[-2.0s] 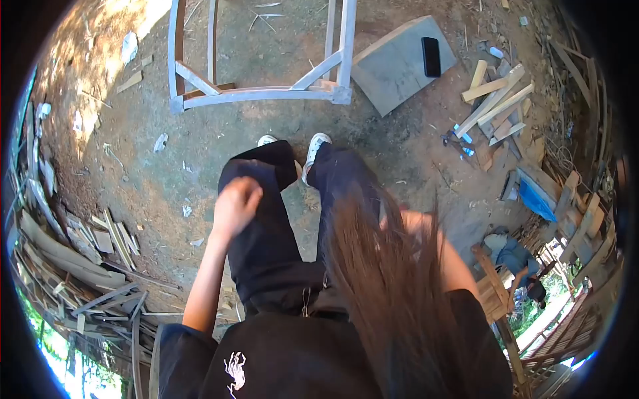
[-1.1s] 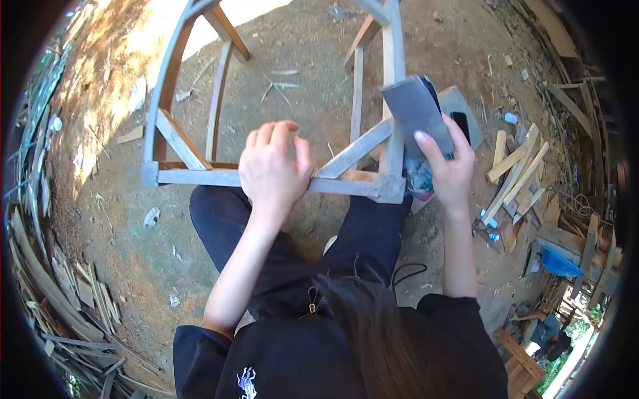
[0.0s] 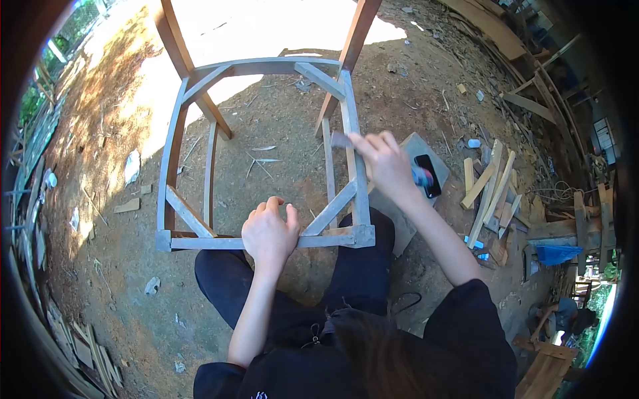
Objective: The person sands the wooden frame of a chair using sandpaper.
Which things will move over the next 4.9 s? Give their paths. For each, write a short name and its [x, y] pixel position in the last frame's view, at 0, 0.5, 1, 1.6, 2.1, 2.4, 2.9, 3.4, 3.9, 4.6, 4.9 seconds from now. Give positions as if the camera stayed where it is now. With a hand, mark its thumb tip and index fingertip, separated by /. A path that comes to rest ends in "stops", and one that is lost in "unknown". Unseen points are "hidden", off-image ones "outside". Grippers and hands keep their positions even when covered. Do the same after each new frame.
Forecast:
folded dark gray sandpaper: [343, 141] [348, 166] [364, 143] [362, 144] [363, 119] [359, 103] [366, 121] [355, 145] [358, 89] [339, 72] [338, 93]
blue and pink patterned rag: [422, 179] [424, 207] [399, 222] [386, 207] [379, 173] [384, 173] [385, 184] [381, 204] [384, 150] [375, 126] [393, 140]
right hand: [366, 155]/[354, 139] [371, 176]/[357, 158] [370, 156]/[373, 140] [362, 145]/[367, 138] [358, 122]/[367, 123] [356, 106]/[372, 109] [361, 123]/[372, 126] [353, 146]/[360, 148] [362, 102]/[369, 90] [357, 84]/[352, 76] [361, 104]/[353, 94]

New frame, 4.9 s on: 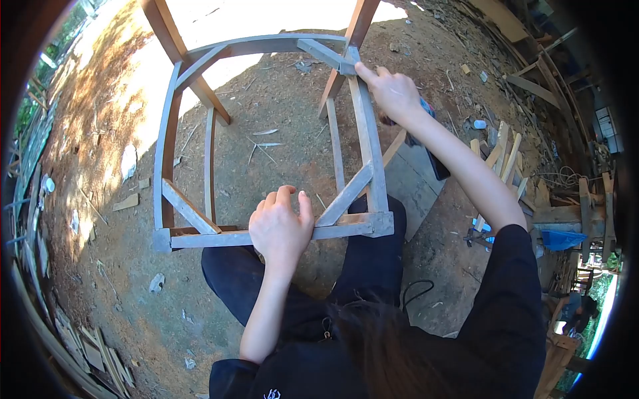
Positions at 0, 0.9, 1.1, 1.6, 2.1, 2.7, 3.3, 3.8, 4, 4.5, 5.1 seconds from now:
folded dark gray sandpaper: [348, 69] [340, 41] [346, 94] [335, 52] [361, 152] [359, 175] [364, 148] [354, 115] [370, 192] [342, 108] [378, 273]
blue and pink patterned rag: [409, 120] [385, 100] [410, 143] [384, 113] [398, 191] hidden hidden hidden [447, 222] hidden hidden
right hand: [374, 81]/[365, 70] [361, 53]/[352, 42] [377, 105]/[360, 90] [360, 64]/[346, 50] [394, 158]/[374, 140] [392, 184]/[372, 163] [396, 164]/[378, 144] [384, 137]/[373, 120] [399, 199]/[384, 184] [375, 125]/[358, 103] [395, 289]/[391, 264]

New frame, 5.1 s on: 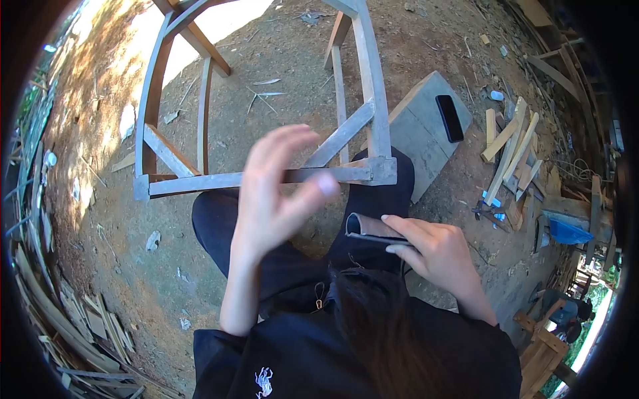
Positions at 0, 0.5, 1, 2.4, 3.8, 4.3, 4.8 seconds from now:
folded dark gray sandpaper: [374, 228] [154, 198] [170, 179] [220, 197] [222, 197] [339, 203] [328, 196]
left hand: [329, 182]/[315, 143] [169, 198]/[155, 196] [180, 191]/[171, 181] [207, 205]/[204, 180] [217, 207]/[211, 187] [305, 210]/[318, 188] [295, 206]/[308, 175]
right hand: [394, 250]/[391, 219] [375, 192]/[388, 155] [362, 187]/[366, 153] [369, 195]/[374, 159] stops

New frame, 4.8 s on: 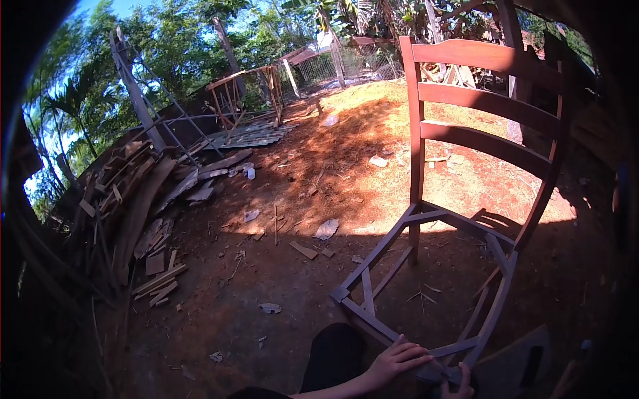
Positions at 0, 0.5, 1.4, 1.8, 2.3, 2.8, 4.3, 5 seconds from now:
folded dark gray sandpaper: [429, 368] [374, 321] [409, 341] [394, 338] [448, 370] [378, 324] [389, 287] [468, 350]
left hand: [411, 364]/[430, 353] [365, 324]/[376, 311] [394, 343]/[407, 329] [379, 338]/[394, 325] [427, 370]/[446, 358] [360, 324]/[375, 310] [387, 295]/[390, 283] [456, 346]/[469, 339]

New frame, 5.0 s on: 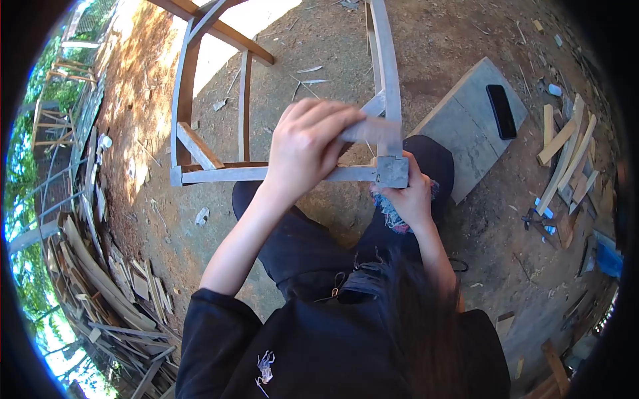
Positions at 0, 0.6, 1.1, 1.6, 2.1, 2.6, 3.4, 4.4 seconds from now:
folded dark gray sandpaper: [369, 131] [362, 135] [290, 205] [413, 243] [205, 206] [195, 205] [187, 122] [178, 124]
blue and pink patterned rag: [391, 211] [392, 211] [390, 213] [378, 200] [438, 118] [358, 83] outside [280, 25]
left hand: [343, 135]/[356, 113] [334, 144]/[349, 122] [295, 217]/[284, 190] [412, 271]/[397, 229] [212, 210]/[189, 196] [207, 213]/[177, 195] [200, 127]/[170, 123] [189, 127]/[165, 123]
right hand: [371, 187]/[391, 154] [372, 184]/[391, 153] [373, 184]/[391, 153] [386, 182]/[395, 158] [580, 148]/[569, 94] [352, 77]/[362, 33] [343, 4]/outside [285, 36]/[277, 29]

